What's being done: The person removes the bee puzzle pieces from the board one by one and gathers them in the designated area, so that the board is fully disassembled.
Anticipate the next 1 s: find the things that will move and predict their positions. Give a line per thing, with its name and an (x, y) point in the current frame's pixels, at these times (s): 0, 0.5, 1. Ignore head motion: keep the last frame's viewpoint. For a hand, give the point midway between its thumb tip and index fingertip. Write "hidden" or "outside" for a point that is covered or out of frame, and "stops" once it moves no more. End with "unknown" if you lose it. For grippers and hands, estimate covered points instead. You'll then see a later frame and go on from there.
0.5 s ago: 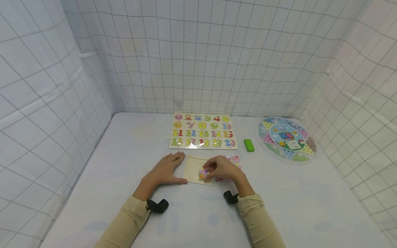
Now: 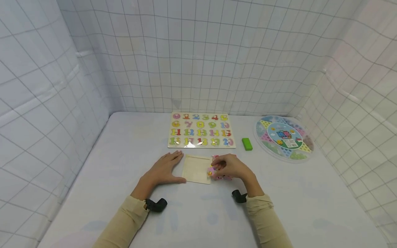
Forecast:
pink bee jigsaw puzzle piece: (212, 172) (233, 174) (237, 176)
right hand: (206, 172) (229, 173) (231, 175)

